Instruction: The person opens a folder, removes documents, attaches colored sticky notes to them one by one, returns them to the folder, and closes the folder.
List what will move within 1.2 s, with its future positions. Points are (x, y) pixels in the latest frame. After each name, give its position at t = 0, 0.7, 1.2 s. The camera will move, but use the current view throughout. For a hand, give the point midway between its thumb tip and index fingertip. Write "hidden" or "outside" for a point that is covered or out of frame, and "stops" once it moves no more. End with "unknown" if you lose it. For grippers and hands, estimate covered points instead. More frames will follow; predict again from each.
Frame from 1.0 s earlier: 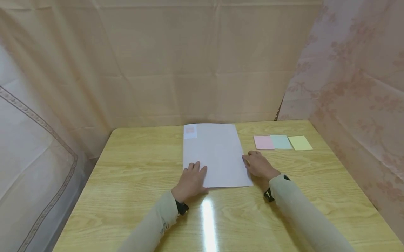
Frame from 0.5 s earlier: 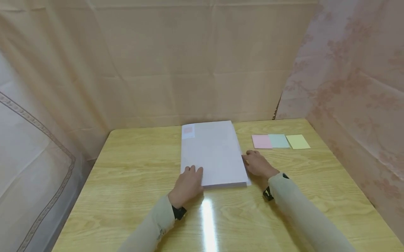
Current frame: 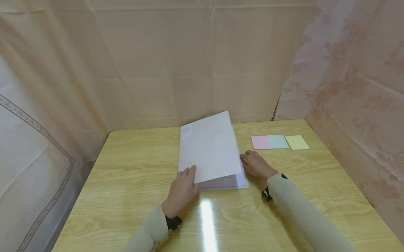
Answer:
white folder with metal clip: (210, 151) (199, 153) (184, 155)
left hand: (196, 175) (185, 173) (165, 165)
right hand: (242, 159) (233, 163) (233, 163)

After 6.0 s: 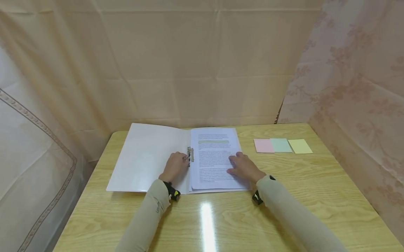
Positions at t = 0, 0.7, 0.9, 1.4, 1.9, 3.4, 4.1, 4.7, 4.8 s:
left hand: (189, 160) (189, 161) (189, 159) (190, 159) (189, 159) (189, 151) (189, 147) stops

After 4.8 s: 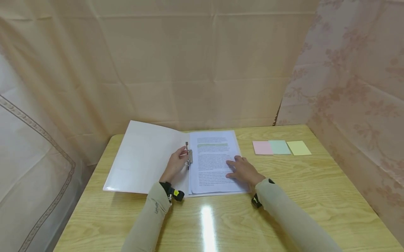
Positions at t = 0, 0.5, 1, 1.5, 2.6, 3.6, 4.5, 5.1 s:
left hand: (188, 150) (190, 153) (190, 158) (190, 165) (193, 165) (197, 167) stops
right hand: (227, 169) (227, 169) (229, 167) (230, 165) (236, 159) (240, 158) stops

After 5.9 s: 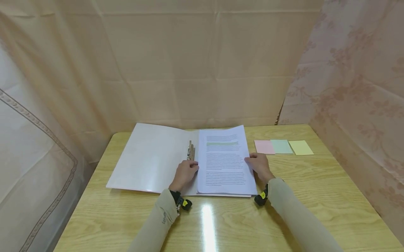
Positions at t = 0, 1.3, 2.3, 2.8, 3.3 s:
left hand: (199, 165) (161, 156) (132, 158) (124, 159) (119, 153)

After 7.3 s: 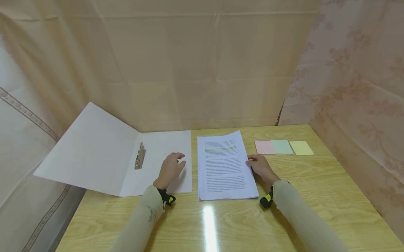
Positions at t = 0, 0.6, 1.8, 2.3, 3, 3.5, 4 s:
left hand: (186, 159) (196, 163) (201, 171) stops
right hand: (247, 160) (247, 161) (246, 162) (249, 156) (256, 148) (262, 150) (261, 149)

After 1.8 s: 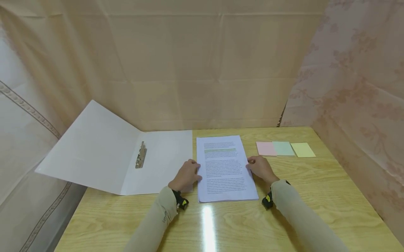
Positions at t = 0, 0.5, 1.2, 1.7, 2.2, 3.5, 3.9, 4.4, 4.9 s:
pink sticky note pad: (266, 148) (266, 148) (266, 148) (263, 147) (262, 148) (263, 152) (262, 152) (254, 148) (242, 152)
right hand: (248, 163) (250, 157) (257, 150) (264, 151) (263, 150) (267, 153) (271, 148) (261, 144) (250, 147)

